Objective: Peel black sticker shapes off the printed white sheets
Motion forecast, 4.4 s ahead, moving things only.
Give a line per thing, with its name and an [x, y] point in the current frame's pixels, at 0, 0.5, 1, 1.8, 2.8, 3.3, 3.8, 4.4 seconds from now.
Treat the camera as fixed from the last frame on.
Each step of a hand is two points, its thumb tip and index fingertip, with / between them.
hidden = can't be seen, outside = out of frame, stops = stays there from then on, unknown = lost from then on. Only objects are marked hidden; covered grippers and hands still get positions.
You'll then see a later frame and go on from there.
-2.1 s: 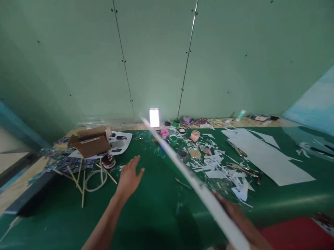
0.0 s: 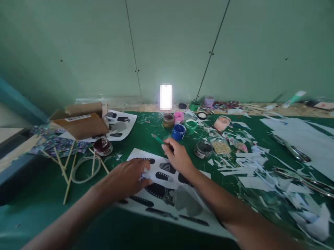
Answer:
white sheet printed with black figure parts: [163, 189] [158, 201] [157, 194] stops
green craft knife: [161, 142] [157, 149] [152, 160] [173, 143] [170, 159] stops
left hand: [149, 179]/[149, 172] [127, 178]/[135, 171] unknown
right hand: [162, 145]/[161, 146] [138, 183]/[143, 157] [154, 169]/[152, 176] [170, 143]/[168, 144] [164, 158]/[164, 159] [163, 157]/[163, 160] [163, 158]/[162, 160] [165, 159]/[165, 162]

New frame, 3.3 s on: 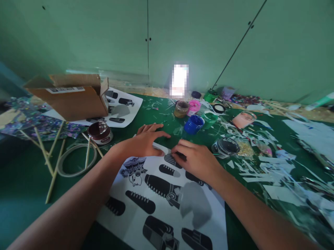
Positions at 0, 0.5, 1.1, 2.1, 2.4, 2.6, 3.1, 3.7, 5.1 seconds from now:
white sheet printed with black figure parts: [164, 194] [164, 194] [164, 194] [164, 194] [164, 194] [164, 194] [164, 194] [164, 194] [150, 199]
green craft knife: [178, 155] [178, 155] [180, 155] [183, 155] [184, 155] [185, 154] [190, 155] [206, 158] [186, 166]
left hand: [162, 154]/[169, 138] [162, 154]/[169, 138] [163, 155]/[169, 138] [164, 158]/[169, 138] [164, 158]/[169, 138] [164, 158]/[169, 138] [164, 158]/[169, 138] [164, 157]/[169, 138] [169, 170]/[175, 144]
right hand: [174, 152]/[173, 154] [174, 152]/[172, 154] [176, 154]/[175, 157] [180, 153]/[179, 157] [181, 154]/[181, 157] [182, 155]/[182, 158] [188, 156]/[188, 160] [208, 163]/[209, 169] [183, 168]/[181, 169]

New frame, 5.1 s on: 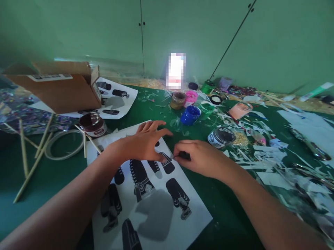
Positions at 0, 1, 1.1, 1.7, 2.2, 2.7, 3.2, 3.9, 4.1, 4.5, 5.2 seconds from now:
white sheet printed with black figure parts: [145, 189] [144, 187] [144, 187] [144, 187] [144, 187] [153, 179] stops
green craft knife: [181, 156] [182, 159] [181, 159] [181, 160] [183, 158] [185, 149] [182, 149] [184, 151] [185, 151] [187, 151] [199, 155]
left hand: [165, 161]/[170, 136] [166, 162]/[172, 136] [167, 162]/[173, 136] [168, 162]/[173, 136] [168, 161]/[173, 136] [168, 145]/[168, 128] [168, 146]/[168, 128] unknown
right hand: [178, 158]/[177, 160] [180, 161]/[179, 163] [180, 161]/[179, 164] [181, 160]/[180, 164] [183, 159]/[183, 162] [181, 150]/[182, 154] [180, 149]/[179, 152] [183, 151]/[184, 155] [183, 151]/[184, 156] [186, 153]/[187, 158] [197, 157]/[199, 164]

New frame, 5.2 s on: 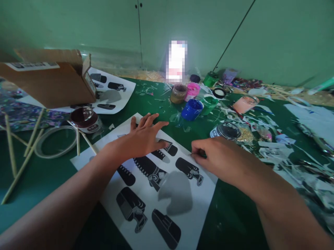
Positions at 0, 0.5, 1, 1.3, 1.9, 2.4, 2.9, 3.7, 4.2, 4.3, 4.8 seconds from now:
white sheet printed with black figure parts: [150, 177] [150, 177] [150, 177] [150, 177] [149, 184] [149, 184] [149, 184] [142, 187] [143, 184] stops
green craft knife: [200, 153] [206, 155] [191, 143] [187, 142] [184, 143] [185, 145] [182, 144] hidden hidden hidden hidden
right hand: [198, 155]/[201, 162] [206, 158]/[210, 166] [185, 146]/[186, 143] [186, 144]/[185, 147] [181, 143]/[180, 146] [180, 148]/[180, 146] [177, 145]/[177, 147] [174, 154]/[172, 158] [175, 154]/[173, 162] stops

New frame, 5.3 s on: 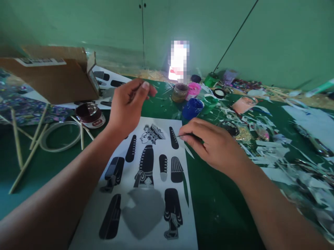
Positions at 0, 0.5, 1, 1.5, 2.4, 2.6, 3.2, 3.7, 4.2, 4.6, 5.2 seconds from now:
left hand: [152, 88]/[158, 97] [167, 162]/[176, 133] [167, 164]/[176, 132] [167, 163]/[176, 132] [167, 162]/[176, 132] [168, 162]/[176, 132] [167, 162]/[176, 134] [170, 161]/[176, 134] [169, 162]/[177, 135] [170, 162]/[176, 135] [168, 160]/[174, 134]
right hand: [184, 136]/[178, 139] [177, 152]/[174, 157] [176, 151]/[172, 157] [176, 150]/[172, 157] [183, 150]/[177, 157] [183, 150]/[177, 158] [187, 150]/[180, 158] [185, 152]/[177, 155] [185, 155]/[178, 156] [187, 159]/[181, 160] [190, 166]/[184, 167]

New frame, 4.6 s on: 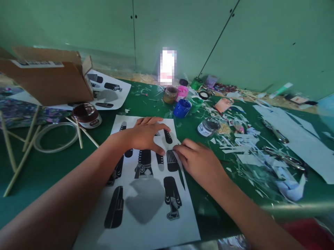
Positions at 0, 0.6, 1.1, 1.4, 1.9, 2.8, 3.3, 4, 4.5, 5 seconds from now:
white sheet printed with black figure parts: [144, 174] [144, 174] [167, 180] [166, 182] [168, 183] [168, 193] stops
green craft knife: hidden hidden [196, 152] [188, 159] [195, 156] [207, 151] [193, 167] [190, 165] [189, 167] [191, 170]
left hand: [166, 155]/[169, 132] [164, 154]/[168, 132] [164, 147]/[161, 130] [166, 152]/[173, 139] [173, 141]/[174, 131] [174, 147]/[182, 144] [176, 148]/[185, 145] [180, 155]/[185, 145] [183, 159]/[185, 144] [183, 157]/[185, 144]
right hand: [180, 152]/[175, 154] [183, 158]/[178, 160] [192, 151]/[188, 151] [185, 158]/[181, 156] [183, 160]/[190, 151] [202, 152]/[197, 150] [192, 169]/[192, 170] [191, 169]/[188, 167] [189, 169]/[187, 169] [191, 172]/[188, 173]

